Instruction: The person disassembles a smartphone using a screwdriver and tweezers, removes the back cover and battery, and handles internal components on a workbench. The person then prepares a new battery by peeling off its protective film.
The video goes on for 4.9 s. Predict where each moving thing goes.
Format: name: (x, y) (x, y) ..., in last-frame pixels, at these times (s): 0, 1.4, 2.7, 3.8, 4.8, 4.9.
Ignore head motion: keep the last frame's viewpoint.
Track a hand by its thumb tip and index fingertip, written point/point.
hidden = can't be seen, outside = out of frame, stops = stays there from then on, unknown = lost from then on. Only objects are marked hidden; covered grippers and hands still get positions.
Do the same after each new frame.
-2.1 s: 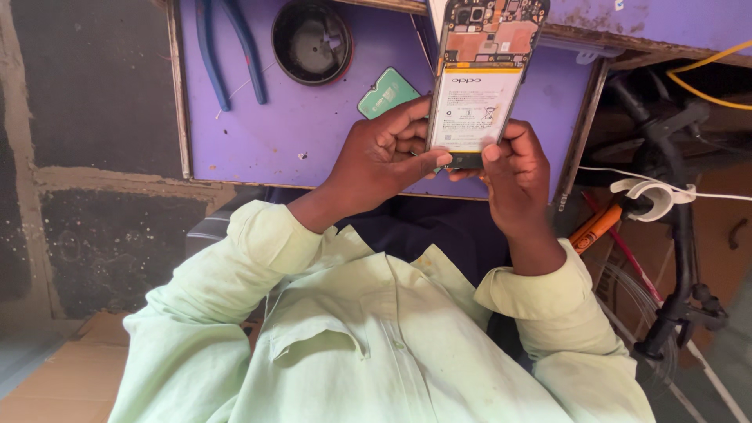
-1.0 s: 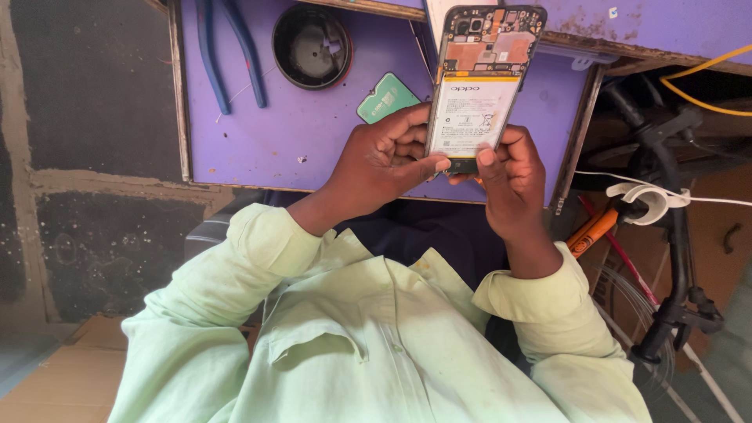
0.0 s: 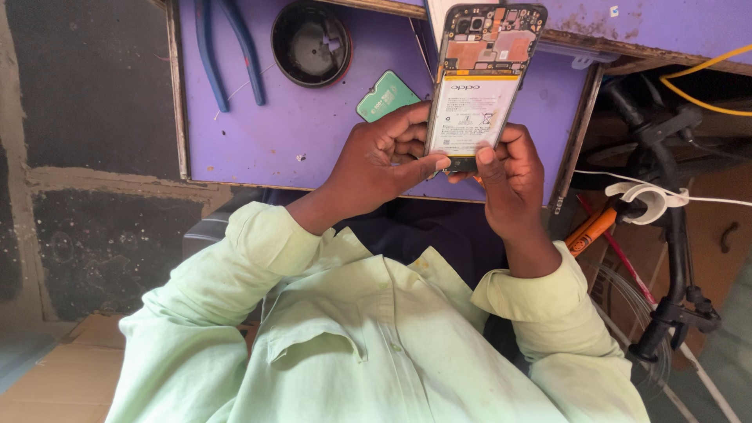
opened smartphone body: (481, 87) (413, 122) (414, 131) (412, 120) stops
left hand: (441, 162)/(447, 103) (368, 122)/(434, 92) (361, 118)/(447, 110) (359, 92)/(441, 104) (362, 94)/(434, 92) (363, 95)/(436, 92)
right hand: (487, 149)/(478, 136) (398, 218)/(405, 197) (424, 220)/(442, 210) (417, 211)/(434, 193) (411, 209)/(412, 197) (407, 210)/(409, 194)

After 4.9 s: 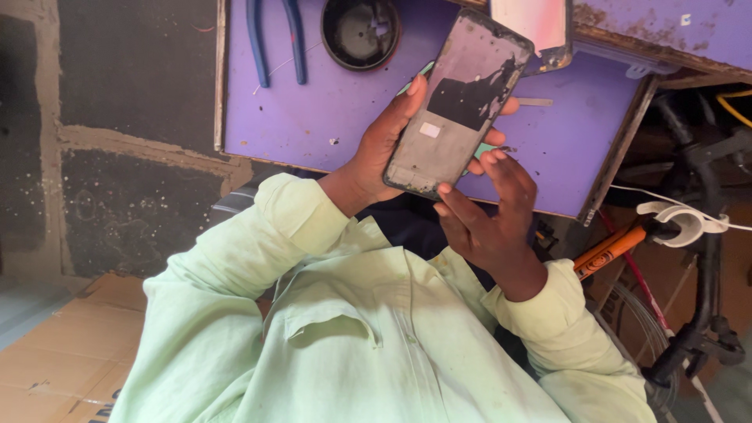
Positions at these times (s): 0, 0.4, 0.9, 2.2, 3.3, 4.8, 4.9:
opened smartphone body: (458, 105) (475, 121) (492, 158) (423, 73) (421, 67) (461, 92) (461, 92)
green replacement screen with orange flex cable: (484, 150) (484, 150) (484, 150) (484, 150) (470, 122) (590, 101) (602, 111)
left hand: (414, 76)/(487, 81) (430, 100)/(501, 95) (467, 159)/(509, 128) (365, 40)/(446, 28) (363, 38)/(438, 39) (429, 90)/(417, 37) (461, 95)/(470, 41)
right hand: (438, 202)/(443, 185) (447, 211)/(461, 163) (514, 162)/(536, 157) (472, 162)/(512, 126) (492, 139)/(496, 122) (584, 167)/(574, 131) (607, 176)/(595, 134)

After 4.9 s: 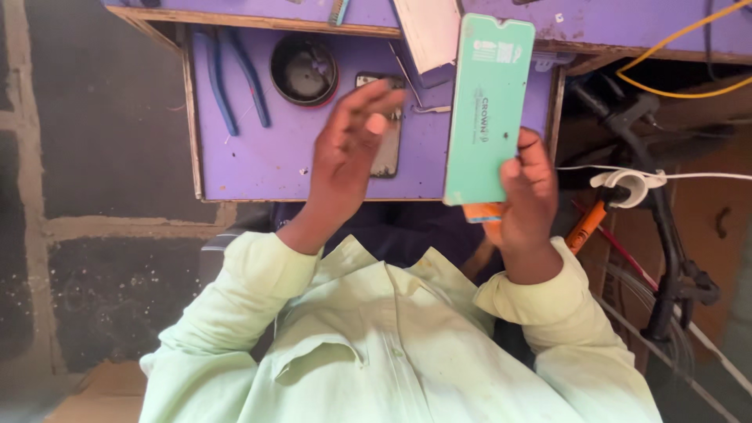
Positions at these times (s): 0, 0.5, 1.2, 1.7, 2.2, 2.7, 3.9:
green replacement screen with orange flex cable: (488, 112) (434, 142) (397, 120) (450, 153) (441, 154) (460, 170) (452, 192)
left hand: (381, 122)/(381, 80) (397, 144)/(464, 87) (356, 139)/(439, 89) (421, 184)/(462, 137) (397, 170)/(455, 141) (411, 183)/(463, 165) (398, 202)/(458, 199)
right hand: (513, 162)/(501, 132) (499, 177)/(471, 158) (458, 218)/(476, 189) (465, 179)/(480, 175) (487, 193)/(505, 163) (506, 165)/(504, 166) (510, 167)/(508, 164)

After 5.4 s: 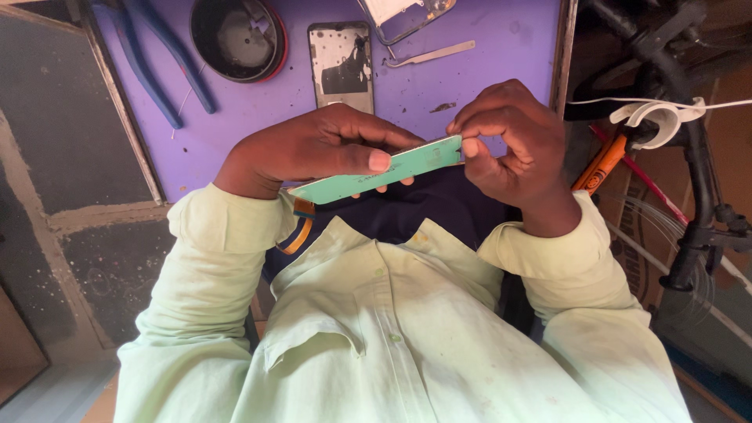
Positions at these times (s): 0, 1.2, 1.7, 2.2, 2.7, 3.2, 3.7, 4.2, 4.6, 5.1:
green replacement screen with orange flex cable: (378, 172) (381, 167) (382, 169) (380, 165) (379, 165) (389, 151) (380, 154) (373, 156) (381, 153) (379, 151)
left hand: (386, 170)/(422, 153) (396, 159)/(426, 148) (400, 162)/(426, 148) (392, 155)/(423, 144) (389, 159)/(421, 146) (373, 147)/(424, 134) (379, 156)/(417, 133) (386, 161)/(415, 134) (380, 155)/(419, 132) (369, 153)/(415, 132)
right hand: (456, 138)/(465, 133) (470, 125)/(474, 106) (454, 124)/(470, 123) (505, 100)/(515, 100) (453, 123)/(461, 122) (480, 112)/(498, 111) (457, 123)/(467, 123) (443, 125)/(458, 124) (470, 111)/(484, 111) (482, 125)/(497, 116)

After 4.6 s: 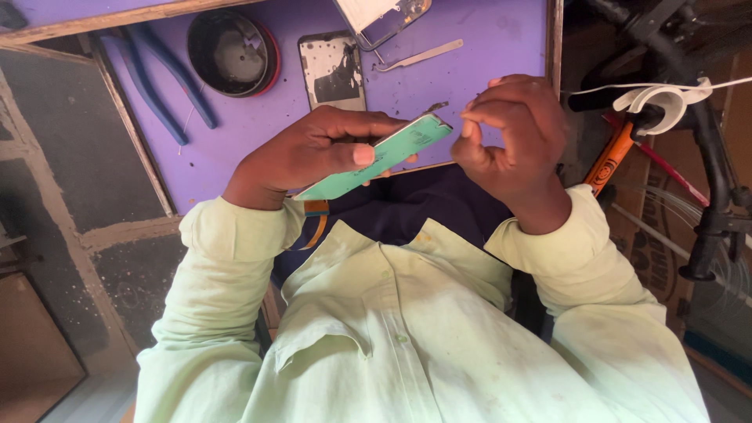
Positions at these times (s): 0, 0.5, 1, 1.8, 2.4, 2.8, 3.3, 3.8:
green replacement screen with orange flex cable: (376, 159) (374, 156) (374, 162) (388, 150) (371, 134) (379, 142) stops
left hand: (372, 160)/(413, 137) (361, 158)/(409, 137) (371, 168)/(407, 141) (345, 150)/(416, 136) (305, 139)/(409, 107) (330, 157)/(412, 136) (330, 154)/(410, 134) (316, 146)/(412, 126)
right hand: (462, 114)/(476, 112) (473, 126)/(489, 116) (446, 134)/(448, 125) (473, 106)/(490, 100) (464, 76)/(484, 49) (447, 113)/(445, 97) (511, 82)/(501, 81) (465, 97)/(474, 83)

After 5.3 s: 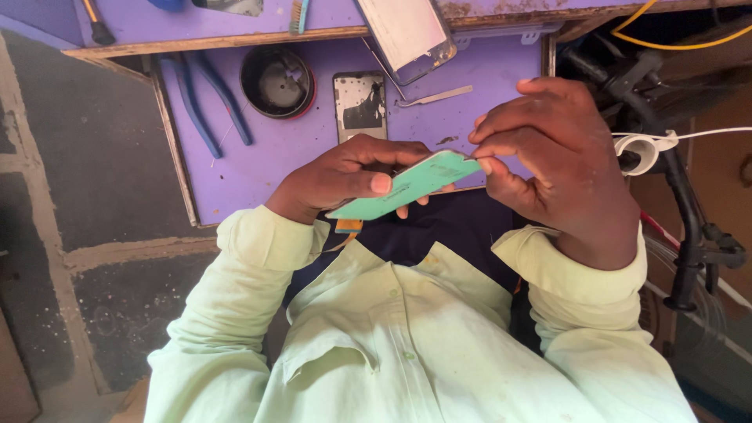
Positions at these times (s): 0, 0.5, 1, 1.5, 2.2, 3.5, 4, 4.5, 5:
green replacement screen with orange flex cable: (405, 187) (405, 182) (403, 194) (396, 188) (396, 191) (372, 90) (369, 91) (372, 91) (368, 87)
left hand: (384, 187)/(444, 169) (390, 176)/(447, 151) (402, 188)/(448, 167) (411, 168)/(447, 163) (411, 158)/(449, 168) (383, 117)/(386, 104) (386, 120)/(389, 99) (393, 123)/(399, 115) (390, 119)/(397, 115)
right hand: (470, 162)/(486, 152) (472, 138)/(485, 126) (459, 153)/(468, 148) (449, 127)/(472, 131) (461, 145)/(466, 137) (477, 109)/(467, 94) (473, 106)/(467, 105) (463, 112)/(473, 108) (465, 110)/(475, 110)

